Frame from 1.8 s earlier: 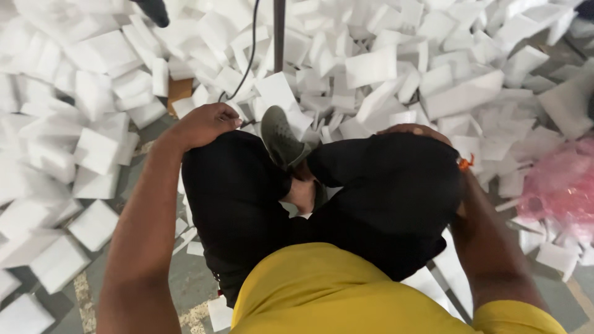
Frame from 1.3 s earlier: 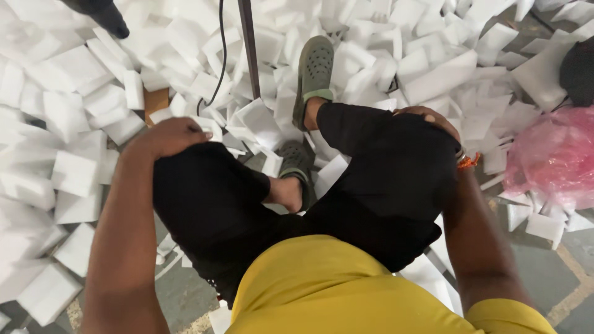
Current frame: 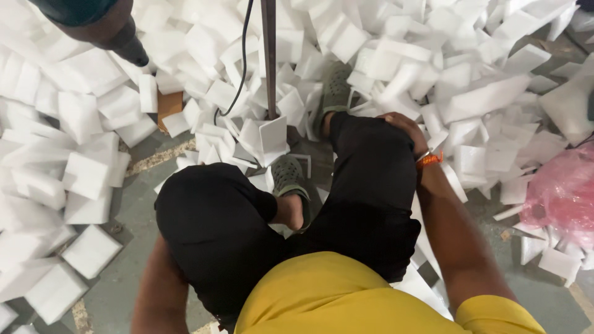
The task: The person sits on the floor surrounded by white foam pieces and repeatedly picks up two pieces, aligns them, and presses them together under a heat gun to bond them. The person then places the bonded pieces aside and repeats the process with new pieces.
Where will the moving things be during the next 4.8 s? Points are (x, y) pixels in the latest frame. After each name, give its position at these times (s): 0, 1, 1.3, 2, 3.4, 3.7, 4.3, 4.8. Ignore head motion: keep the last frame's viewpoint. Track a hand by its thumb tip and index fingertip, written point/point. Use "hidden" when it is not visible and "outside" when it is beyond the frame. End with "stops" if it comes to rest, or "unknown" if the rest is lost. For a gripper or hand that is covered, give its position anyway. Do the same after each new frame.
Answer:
L-shaped white foam piece: hidden hidden hidden hidden (383, 107) (363, 111) (383, 135) (332, 119)
flat white foam square: hidden (119, 199) (119, 199) (119, 199) (119, 199) (119, 199) (131, 207) (129, 202)
left hand: (190, 164)/(209, 163) (136, 267)/(145, 261) (131, 254)/(138, 250) (119, 256)/(122, 252) (155, 299)/(146, 293) (191, 251)/(187, 243) (151, 216)/(107, 209) (137, 210)/(122, 214)
right hand: (390, 118)/(379, 121) (297, 123)/(300, 116) (293, 148)/(297, 143) (304, 139)/(303, 124) (363, 132)/(373, 120) (363, 150)/(367, 140) (390, 169)/(404, 161) (360, 145)/(366, 119)

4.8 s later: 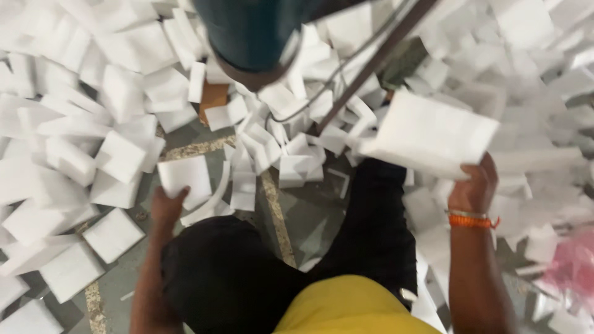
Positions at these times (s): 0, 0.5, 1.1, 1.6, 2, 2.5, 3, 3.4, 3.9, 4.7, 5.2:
L-shaped white foam piece: (432, 135) (442, 158) (418, 196) (436, 174) (423, 173) (457, 128) (372, 174) (353, 193) (340, 186) (305, 126) (301, 99)
flat white foam square: (185, 179) (216, 180) (213, 196) (198, 201) (199, 204) (237, 200) (298, 202) (312, 208) (299, 197) (266, 142) (255, 104)
left hand: (189, 189)/(170, 189) (207, 190)/(190, 144) (205, 200)/(189, 166) (192, 204)/(171, 177) (192, 207)/(172, 179) (214, 207)/(201, 172) (273, 211)/(260, 180) (296, 210)/(285, 179) (317, 200)/(281, 163) (255, 138)/(262, 122) (229, 81)/(235, 75)
right hand: (466, 168)/(472, 143) (486, 164)/(483, 147) (449, 179)/(447, 174) (459, 159)/(464, 147) (438, 171)/(458, 152) (458, 149)/(482, 123) (386, 194)/(384, 160) (355, 212)/(360, 172) (343, 195)/(361, 152) (317, 119)/(309, 96) (313, 70)/(309, 33)

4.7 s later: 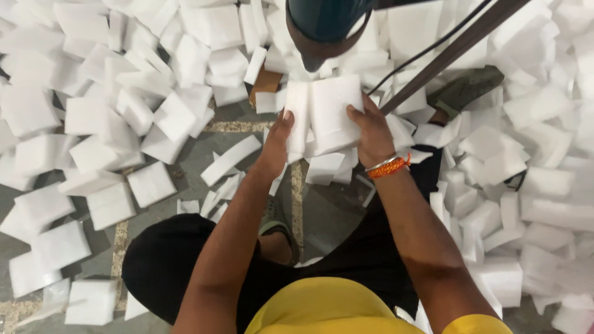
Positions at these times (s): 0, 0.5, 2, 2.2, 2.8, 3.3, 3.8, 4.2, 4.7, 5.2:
L-shaped white foam piece: (336, 113) (338, 86) (352, 156) (343, 151) (337, 115) (333, 88) (335, 110) (343, 145) (345, 146) (350, 154)
flat white foam square: (297, 119) (296, 84) (309, 153) (303, 152) (298, 116) (296, 84) (298, 110) (310, 148) (305, 150) (306, 136)
left hand: (288, 113)/(299, 103) (279, 57)/(287, 55) (318, 173)/(290, 125) (316, 169)/(286, 125) (292, 116)/(297, 103) (280, 57)/(291, 51) (290, 110)/(285, 82) (302, 150)/(295, 121) (316, 171)/(303, 126) (331, 169)/(291, 121)
right hand: (348, 109)/(348, 87) (355, 60)/(361, 27) (362, 160)/(379, 123) (349, 157)/(364, 120) (348, 117)/(359, 90) (362, 55)/(364, 28) (343, 108)/(360, 79) (347, 146)/(361, 118) (360, 183)/(367, 154) (395, 168)/(381, 146)

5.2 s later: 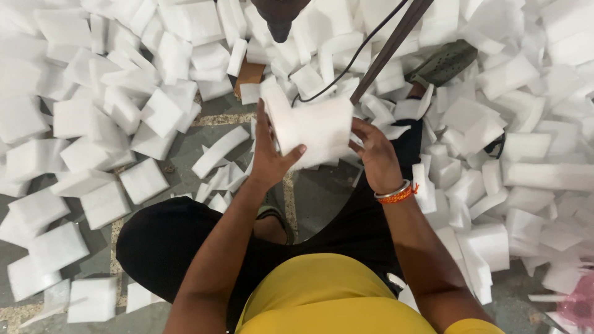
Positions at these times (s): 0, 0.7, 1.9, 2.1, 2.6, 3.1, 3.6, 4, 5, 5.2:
L-shaped white foam piece: (320, 132) (299, 128) (310, 100) (303, 108) (233, 135) (0, 308) hidden hidden hidden hidden
flat white foam square: (277, 116) (272, 157) (268, 99) (263, 98) (184, 142) outside hidden hidden hidden hidden
flat white foam square: (144, 180) (144, 180) (144, 180) (144, 180) (144, 180) (144, 180) (144, 180) (144, 180) (123, 175) (141, 172)
left hand: (303, 147)/(261, 103) (276, 134)/(250, 84) (280, 117)/(269, 103) (266, 119)/(249, 99) (192, 163)/(161, 144) outside (136, 268)/(117, 275) (212, 176)/(203, 174) (155, 179)/(136, 173) (172, 184)/(163, 180)
right hand: (363, 141)/(351, 123) (322, 126)/(307, 89) (321, 83)/(327, 65) (307, 114)/(316, 96) (268, 145)/(269, 112) (268, 133)/(267, 124) (318, 167)/(318, 157) (343, 194)/(347, 183) (302, 171)/(315, 159) (295, 177)/(306, 165)

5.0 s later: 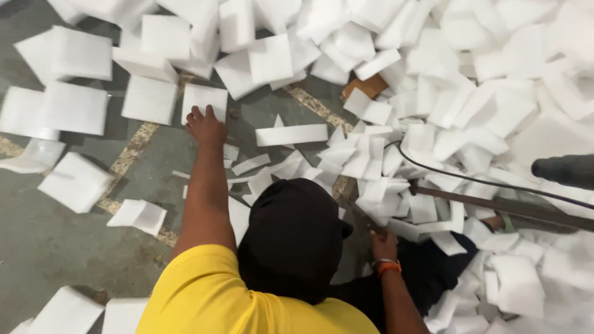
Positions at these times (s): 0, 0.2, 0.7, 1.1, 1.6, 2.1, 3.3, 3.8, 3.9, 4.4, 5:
flat white foam square: (204, 104) (220, 111) (242, 114) (288, 154) (303, 138) (322, 118) (459, 259) (452, 250) (456, 249) (453, 180) (474, 129)
L-shaped white foam piece: hidden hidden hidden hidden hidden (453, 333) (461, 261) (444, 254) (447, 254) (449, 184) (487, 150)
left hand: (222, 122)/(209, 104) (232, 135)/(225, 125) (251, 140)/(232, 108) (277, 150)/(273, 130) (280, 171)/(268, 136) (300, 136)/(308, 72) (413, 252)/(413, 188) (419, 242)/(416, 183) (421, 241)/(419, 182) (424, 158)/(425, 148) (455, 81)/(449, 77)
right hand: (368, 221)/(383, 217) (355, 220)/(369, 213) (378, 231)/(387, 225) (428, 267)/(436, 261) (484, 325)/(487, 324) (464, 327)/(444, 316) (459, 283)/(506, 267) (450, 268)/(486, 249) (452, 268)/(488, 250) (478, 191)/(473, 171) (548, 137)/(560, 116)

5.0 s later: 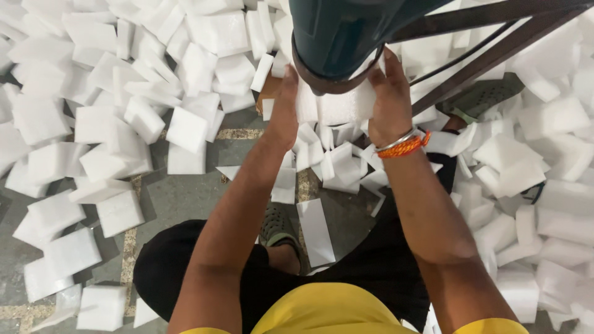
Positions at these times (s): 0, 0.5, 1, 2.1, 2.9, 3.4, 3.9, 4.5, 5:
flat white foam square: (306, 104) (307, 149) (319, 179) (303, 102) (303, 113) (314, 156) (299, 142) (284, 98) (292, 108)
L-shaped white foam piece: (345, 106) (342, 144) (350, 171) (341, 103) (340, 109) (347, 151) (341, 153) (332, 118) (333, 126)
left hand: (286, 73)/(295, 66) (299, 141)/(295, 115) (314, 174)/(307, 145) (299, 107)/(302, 95) (301, 119)/(294, 91) (309, 164)/(302, 138) (305, 157)/(289, 137) (279, 105)/(277, 90) (295, 121)/(286, 102)
right hand: (372, 69)/(376, 45) (357, 134)/(364, 111) (367, 160)/(368, 140) (362, 97)/(366, 80) (355, 103)/(372, 80) (359, 149)/(374, 128) (361, 161)/(390, 133) (351, 103)/(361, 82) (343, 124)/(361, 103)

